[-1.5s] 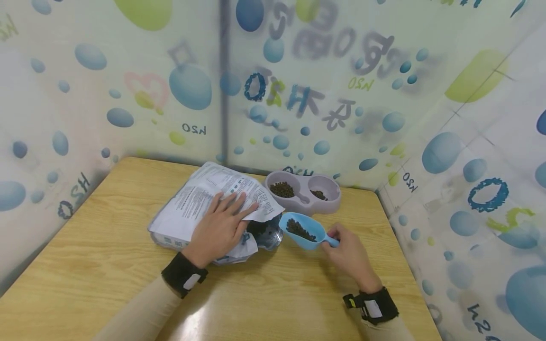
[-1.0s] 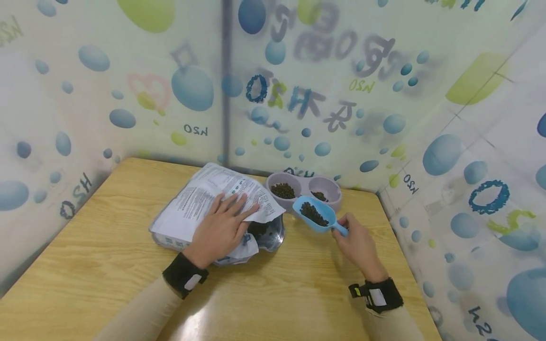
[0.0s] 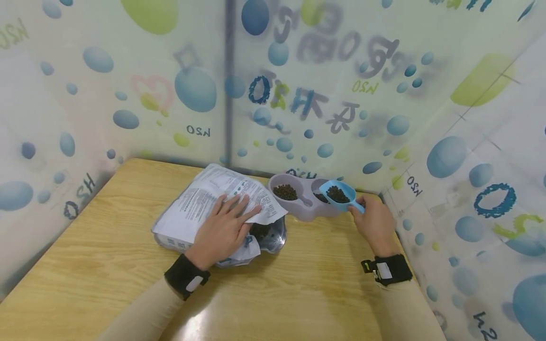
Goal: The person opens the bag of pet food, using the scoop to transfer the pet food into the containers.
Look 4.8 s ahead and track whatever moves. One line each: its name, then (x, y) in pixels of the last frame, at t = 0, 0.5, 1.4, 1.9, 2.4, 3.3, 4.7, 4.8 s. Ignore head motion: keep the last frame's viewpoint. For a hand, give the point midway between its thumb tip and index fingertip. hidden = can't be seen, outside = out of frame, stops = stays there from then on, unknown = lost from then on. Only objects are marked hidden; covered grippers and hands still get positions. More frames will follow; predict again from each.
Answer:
blue plastic scoop: (340, 196) (341, 193) (343, 190) (343, 190) (342, 191) (335, 198) (312, 228) (311, 231)
right hand: (348, 206) (349, 200) (352, 196) (353, 194) (352, 195) (345, 206) (324, 235) (322, 238)

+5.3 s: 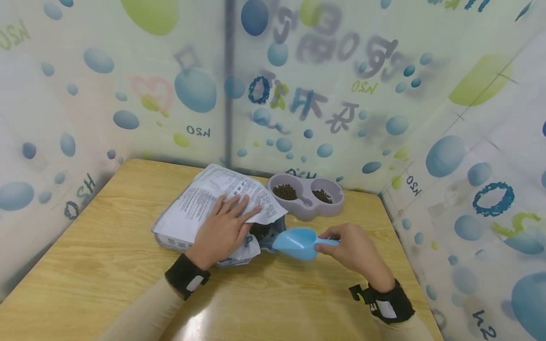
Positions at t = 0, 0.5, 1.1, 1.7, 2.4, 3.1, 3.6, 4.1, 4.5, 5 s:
blue plastic scoop: (301, 243) (296, 243) (292, 244) (289, 244) (287, 242) (284, 238) (280, 237) (280, 238) (280, 237) (276, 236)
right hand: (312, 245) (304, 244) (302, 246) (298, 244) (300, 242) (291, 240) (286, 239) stops

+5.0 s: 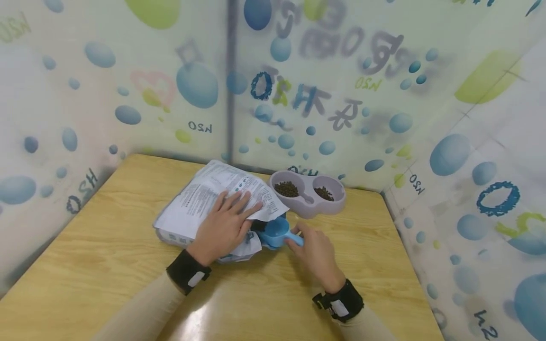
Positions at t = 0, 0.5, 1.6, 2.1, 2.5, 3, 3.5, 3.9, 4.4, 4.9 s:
blue plastic scoop: (277, 233) (278, 233) (279, 234) (280, 234) (285, 237) (290, 240) (292, 240) (299, 239) (310, 233) (320, 215)
right hand: (285, 239) (286, 242) (289, 242) (292, 244) (298, 246) (305, 249) (307, 249) (314, 249) (324, 243) (332, 227)

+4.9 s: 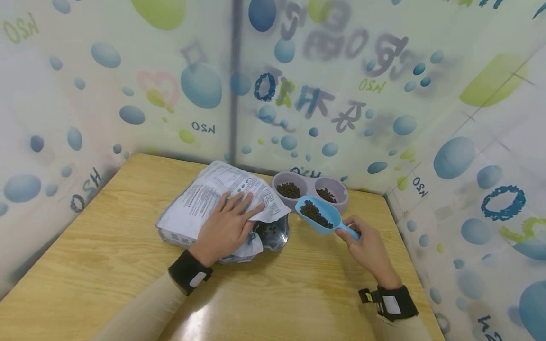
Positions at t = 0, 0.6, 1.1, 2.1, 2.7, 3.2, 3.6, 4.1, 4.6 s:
blue plastic scoop: (322, 217) (336, 204) (343, 197) (348, 194) (349, 191) (348, 191) (347, 193) (347, 193) (350, 199)
right hand: (334, 229) (347, 216) (353, 207) (358, 199) (359, 195) (359, 194) (359, 196) (359, 202) (358, 211)

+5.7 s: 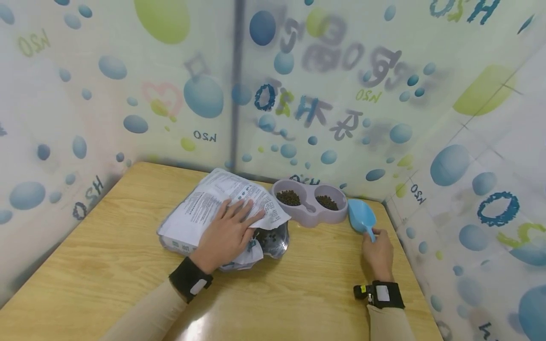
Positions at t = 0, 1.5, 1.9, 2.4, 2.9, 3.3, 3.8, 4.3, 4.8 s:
teal and white pet food bag: (223, 219) (223, 219) (223, 219) (223, 221) (224, 222) (229, 221) (233, 222) (238, 221) (241, 219)
left hand: (254, 220) (254, 220) (254, 219) (254, 219) (253, 215) (253, 206) (248, 235) (227, 220) (214, 216)
right hand: (366, 232) (292, 230) (280, 240) (282, 237) (281, 234) (284, 226) (281, 220) (284, 217) (297, 198)

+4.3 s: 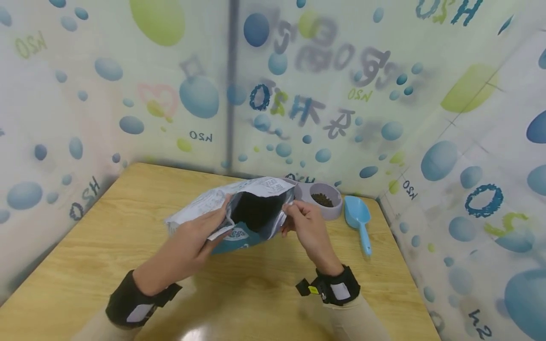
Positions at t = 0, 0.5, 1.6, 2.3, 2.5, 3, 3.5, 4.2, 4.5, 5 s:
teal and white pet food bag: (235, 217) (238, 215) (255, 215) stops
left hand: (225, 216) (211, 212) (216, 184) (224, 174) (223, 175) (216, 171) (214, 173) (227, 177) stops
right hand: (280, 213) (293, 194) (311, 192) (303, 187) (302, 190) (306, 188) (308, 189) (291, 192) stops

